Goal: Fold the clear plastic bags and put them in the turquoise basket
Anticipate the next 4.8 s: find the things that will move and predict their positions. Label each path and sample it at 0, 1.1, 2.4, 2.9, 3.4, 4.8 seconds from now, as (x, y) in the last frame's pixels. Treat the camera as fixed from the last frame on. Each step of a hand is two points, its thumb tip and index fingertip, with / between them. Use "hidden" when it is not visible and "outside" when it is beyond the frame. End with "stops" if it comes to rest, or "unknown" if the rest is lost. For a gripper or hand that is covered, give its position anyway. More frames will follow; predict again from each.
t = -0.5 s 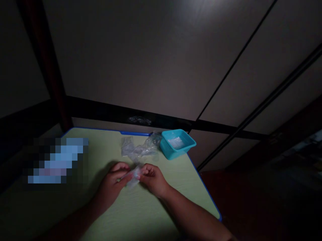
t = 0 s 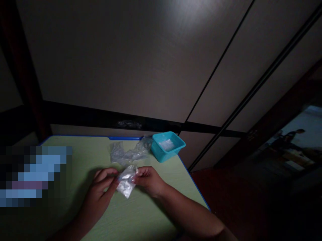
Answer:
small folded clear plastic bag: (127, 181) (168, 143) (168, 142) (167, 142) (167, 142) (168, 145)
left hand: (119, 178)/(121, 181) (120, 174)/(122, 178) (114, 172)/(119, 173) (115, 173)/(119, 173) (114, 173)/(119, 173) (116, 171)/(118, 175)
right hand: (133, 180)/(135, 179) (169, 138)/(171, 137) (168, 139)/(169, 136) unknown

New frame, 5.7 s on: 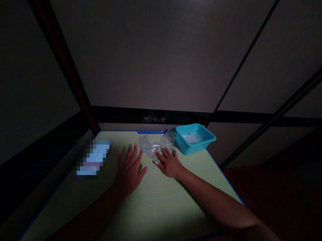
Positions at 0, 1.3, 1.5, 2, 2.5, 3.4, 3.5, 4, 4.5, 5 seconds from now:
large clear plastic bag: (168, 140) (164, 141) (165, 139) (165, 137) (136, 156) (143, 174) (141, 174) (143, 176) (149, 179) (152, 175)
left hand: (143, 165)/(143, 150) (129, 153)/(127, 142) (126, 150)/(111, 132) (124, 150)/(111, 134) unknown
right hand: (155, 163)/(155, 151) (158, 153)/(159, 140) (158, 152)/(160, 139) (158, 155)/(157, 140) (138, 194)/(128, 176) (149, 161)/(154, 165) (150, 159)/(155, 164) (160, 163)/(159, 155) (161, 167)/(163, 173) (167, 157)/(168, 165)

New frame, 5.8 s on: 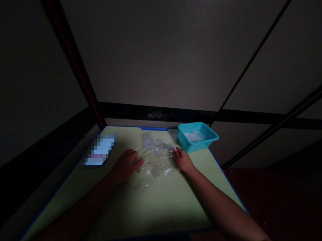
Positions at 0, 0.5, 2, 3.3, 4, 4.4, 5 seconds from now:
left hand: (143, 160)/(137, 162) (142, 162)/(137, 163) (137, 151)/(133, 156) (133, 155)/(127, 160) (145, 163)/(145, 152) (148, 176)/(152, 157) (149, 180)/(153, 158)
right hand: (174, 148)/(173, 156) (174, 149)/(173, 155) (173, 149)/(172, 156) (173, 150)/(173, 157) (173, 150)/(172, 157) (170, 149)/(168, 157) (175, 145)/(171, 148)

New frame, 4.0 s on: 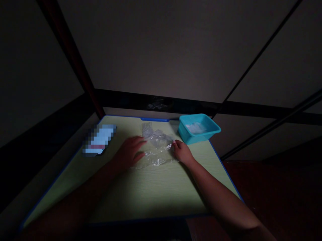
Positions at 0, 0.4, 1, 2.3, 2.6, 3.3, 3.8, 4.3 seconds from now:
left hand: (144, 153)/(145, 142) (148, 165)/(151, 148) (148, 169)/(152, 148) (147, 162)/(148, 145) stops
right hand: (173, 141)/(172, 148) (170, 140)/(168, 148) (176, 136)/(171, 139) (165, 152)/(163, 135) (163, 160)/(160, 146) (163, 160)/(160, 150) (166, 158)/(159, 150) (162, 157)/(161, 150)

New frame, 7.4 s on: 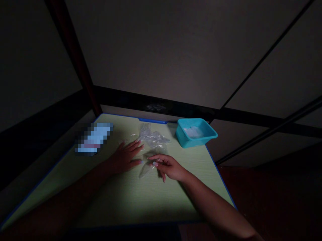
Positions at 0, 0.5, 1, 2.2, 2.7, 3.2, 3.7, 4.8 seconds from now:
large clear plastic bag: (147, 156) (147, 157) (147, 160) (145, 166) (144, 168) (142, 177) (136, 182) (137, 181)
left hand: (141, 160)/(143, 146) (140, 158)/(144, 147) (140, 159)/(143, 147) (140, 156)/(140, 135) (138, 182)/(146, 151) (144, 176)/(147, 155) (141, 163)/(144, 148) (137, 159)/(142, 147)
right hand: (153, 164)/(148, 160) (148, 178)/(141, 166) (149, 190)/(136, 179) (150, 175)/(150, 150) (150, 173)/(147, 153) (147, 189)/(146, 157) (147, 196)/(140, 167) (148, 199)/(141, 165)

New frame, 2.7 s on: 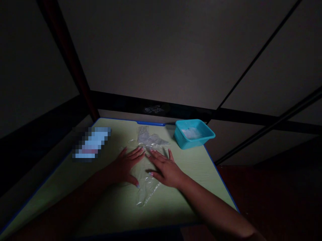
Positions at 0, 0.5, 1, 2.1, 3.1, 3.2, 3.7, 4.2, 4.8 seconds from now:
large clear plastic bag: (143, 172) (141, 181) (136, 187) (136, 186) (142, 180) (142, 180) (142, 175) (144, 173) (143, 181)
left hand: (138, 187)/(145, 154) (143, 180)/(146, 158) (140, 167)/(142, 151) (136, 163)/(140, 150) (134, 149)/(134, 142) (135, 149)/(134, 142) (137, 147)/(135, 141) (136, 150)/(134, 150) (131, 147)/(127, 148)
right hand: (150, 176)/(146, 156) (147, 193)/(145, 161) (148, 200)/(139, 171) (148, 203)/(140, 168) (159, 156)/(160, 147) (161, 153)/(163, 147) (158, 148)/(162, 149) (157, 151)/(163, 151) (161, 153)/(160, 158)

